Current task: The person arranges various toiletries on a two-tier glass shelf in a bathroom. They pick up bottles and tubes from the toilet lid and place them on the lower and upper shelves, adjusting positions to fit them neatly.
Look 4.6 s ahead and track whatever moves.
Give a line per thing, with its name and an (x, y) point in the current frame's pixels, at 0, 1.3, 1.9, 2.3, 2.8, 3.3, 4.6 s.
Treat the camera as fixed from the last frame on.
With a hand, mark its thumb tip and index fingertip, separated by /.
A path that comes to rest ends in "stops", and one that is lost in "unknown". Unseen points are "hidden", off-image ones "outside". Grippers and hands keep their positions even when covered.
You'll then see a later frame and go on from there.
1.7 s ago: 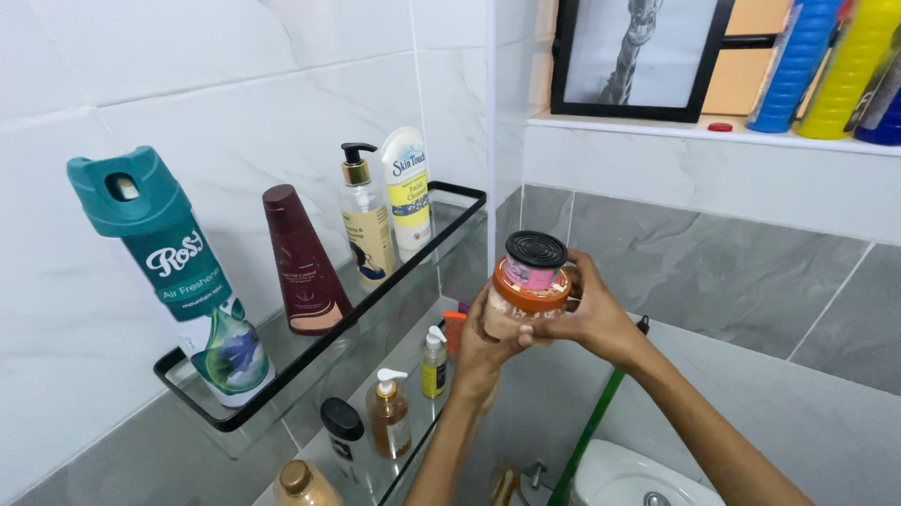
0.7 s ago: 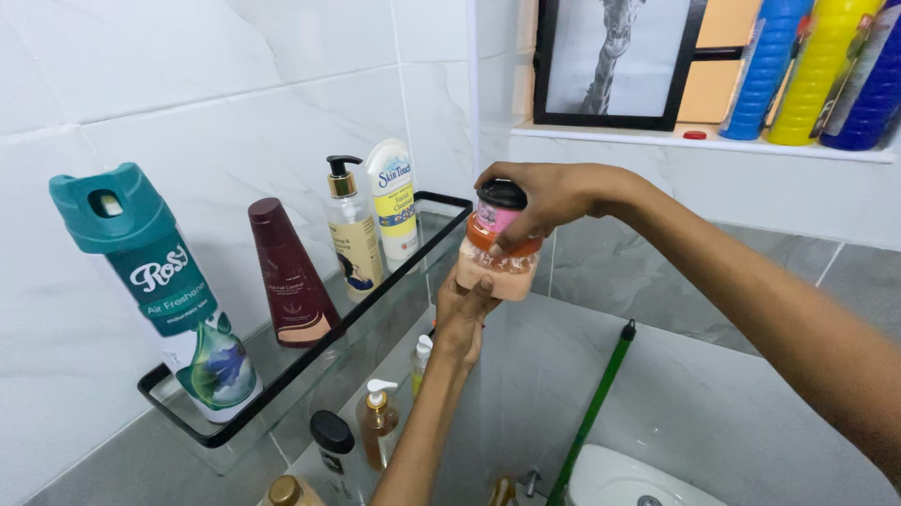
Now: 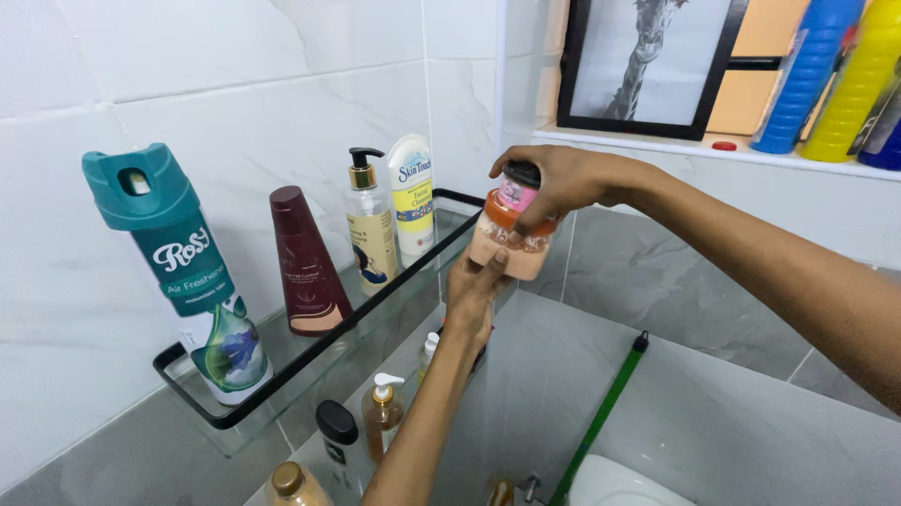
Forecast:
stacked pink and orange jars: (514, 225) (460, 170) (459, 191) (456, 198) (455, 197) (453, 202) hidden
left hand: (502, 252)/(501, 230) (497, 253)/(449, 213) (489, 249)/(440, 216) (487, 246)/(441, 217) (487, 247)/(441, 216) (485, 247)/(444, 217) outside
right hand: (527, 236)/(501, 179) (452, 174)/(456, 129) (443, 201)/(442, 155) (440, 208)/(440, 168) (438, 206)/(457, 166) (435, 200)/(468, 165) outside

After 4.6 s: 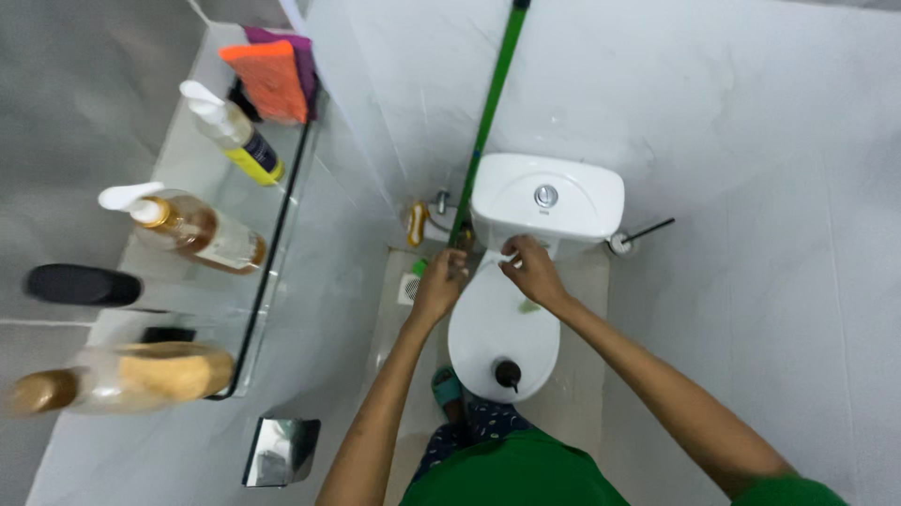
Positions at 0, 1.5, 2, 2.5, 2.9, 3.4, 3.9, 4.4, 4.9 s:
dark brown pump bottle with green label: (507, 374) (503, 351) (404, 305) (132, 371) outside outside outside (122, 462) (302, 381)
cream pump bottle with gold collar: outside outside outside outside outside outside outside outside (249, 63)
left hand: (465, 272)/(461, 255) (478, 370)/(467, 326) (458, 295)/(422, 232) (321, 283)/(266, 219) (219, 285)/(154, 218) (214, 285)/(147, 223) (215, 276)/(158, 228) (297, 327)/(244, 274) (384, 331)/(334, 289)
right hand: (502, 265)/(507, 253) (513, 350)/(512, 346) (448, 268)/(450, 261) (141, 142)/(165, 83) outside outside unknown

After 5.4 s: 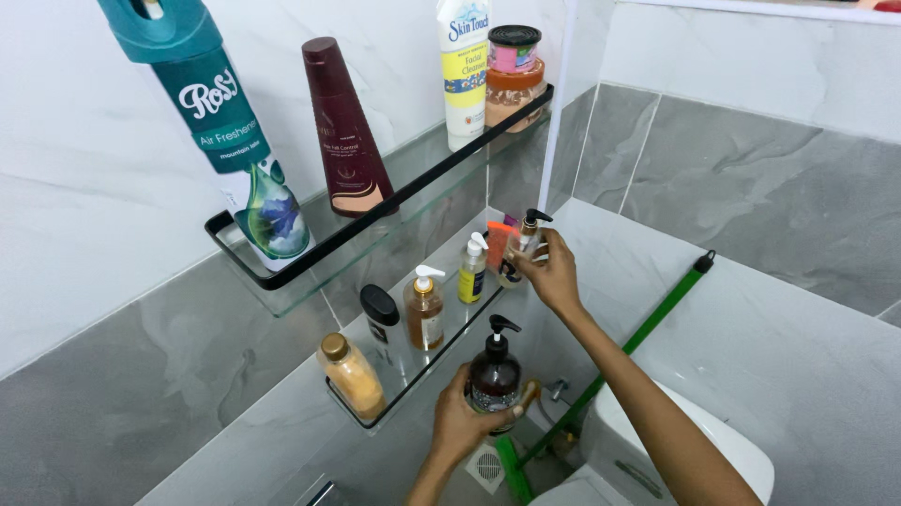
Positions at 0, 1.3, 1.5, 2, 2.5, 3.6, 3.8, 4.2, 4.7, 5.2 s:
dark brown pump bottle with green label: (494, 381) (491, 363) (497, 339) (537, 240) (485, 78) (415, 98) (415, 101) (413, 112) stops
cream pump bottle with gold collar: (520, 253) (494, 259) (492, 250) (492, 250) (492, 250) (492, 250) (492, 250) (492, 250) (494, 254) (495, 257)
left hand: (517, 412)/(490, 365) (517, 389)/(487, 351) (528, 365)/(503, 322) (577, 284)/(519, 238) (514, 262)/(436, 205) (477, 292)/(435, 243) (478, 293)/(448, 247) (471, 289)/(454, 255) (464, 282)/(445, 240) (448, 299)/(436, 245)
right hand: (512, 256)/(531, 234) (499, 272)/(505, 240) (529, 257)/(534, 242) (520, 293)/(560, 186) (461, 115)/(522, 18) (398, 125)/(424, 57) (395, 130)/(426, 57) (492, 128)/(509, 112) (479, 272)/(504, 236) (474, 282)/(496, 259)

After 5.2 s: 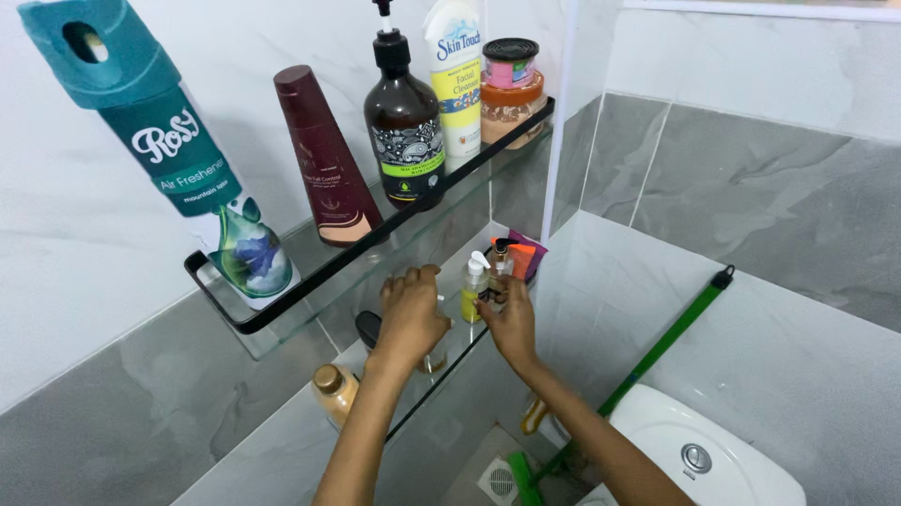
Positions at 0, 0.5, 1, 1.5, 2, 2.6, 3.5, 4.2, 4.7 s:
light green tube: hidden hidden hidden hidden outside outside outside (563, 369) (551, 346)
small pump bottle with yellow label: (473, 290) (476, 288) (471, 297) (464, 304) (472, 316) stops
left hand: (448, 323)/(435, 267) (432, 314)/(427, 290) (430, 313)/(428, 290) (438, 314)/(435, 283) (565, 368)/(556, 341) outside outside/(592, 501) (560, 402)/(550, 368) (543, 395)/(563, 348)
right hand: (476, 303)/(499, 277) (463, 294)/(487, 267) (457, 303)/(485, 277) (452, 315)/(480, 276) (575, 350)/(580, 357) outside outside/(627, 494) (573, 377)/(566, 317) (585, 314)/(572, 290)

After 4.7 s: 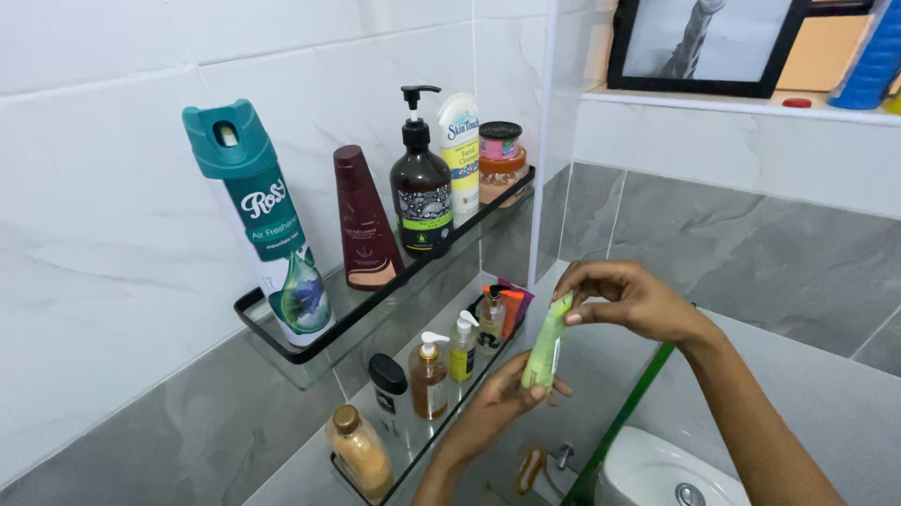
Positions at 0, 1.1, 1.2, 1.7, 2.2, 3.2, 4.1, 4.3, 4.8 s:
light green tube: (546, 346) (601, 172) (609, 176) (578, 216) (550, 235) (610, 195) (521, 158) (516, 170) (533, 204)
left hand: (542, 390)/(554, 356) (572, 190)/(534, 130) (591, 195)/(576, 147) (566, 237)/(533, 208) (546, 258)/(507, 232) (565, 222)/(515, 195) (499, 273)/(465, 240) (499, 277)/(464, 243) (420, 273)/(391, 260)
right hand: (570, 321)/(558, 303) (599, 125)/(591, 107) (607, 126)/(596, 108) (505, 124)/(497, 74) (471, 113)/(481, 106) (560, 166)/(554, 163) (501, 142)/(513, 134) (496, 150)/(507, 143) (485, 156)/(499, 150)

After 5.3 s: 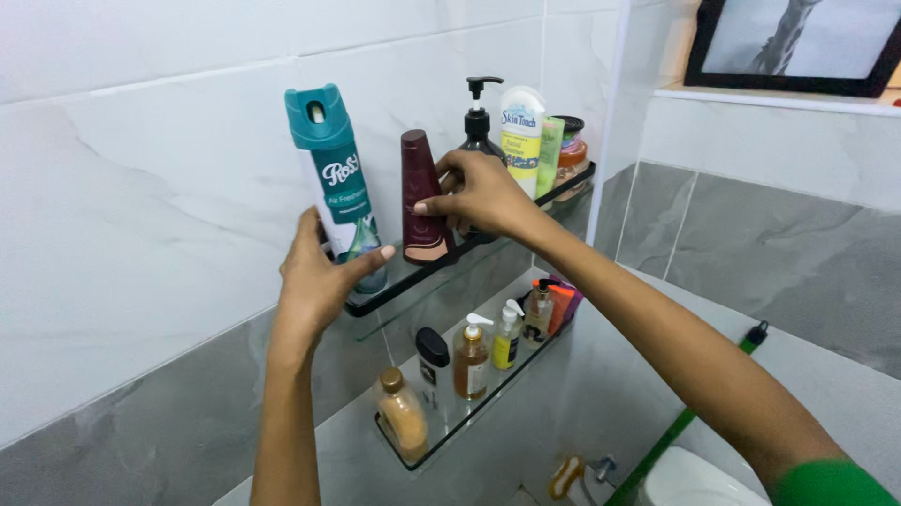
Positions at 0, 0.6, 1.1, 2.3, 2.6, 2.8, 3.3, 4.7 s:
light green tube: (549, 156) (549, 156) (549, 156) hidden hidden hidden (556, 154) (562, 174)
left hand: (387, 252)/(335, 217) (380, 254)/(343, 232) (386, 252)/(312, 204) (410, 270)/(280, 195) (411, 262)/(290, 193) (466, 258)/(388, 194) (527, 274)/(487, 209) (534, 282)/(490, 210)
right hand: (421, 209)/(436, 185) (405, 219)/(422, 202) (477, 171)/(523, 140) (525, 139)/(555, 129) (524, 143)/(541, 137) (519, 143)/(536, 137) (559, 136)/(584, 128) (512, 277)/(541, 198)

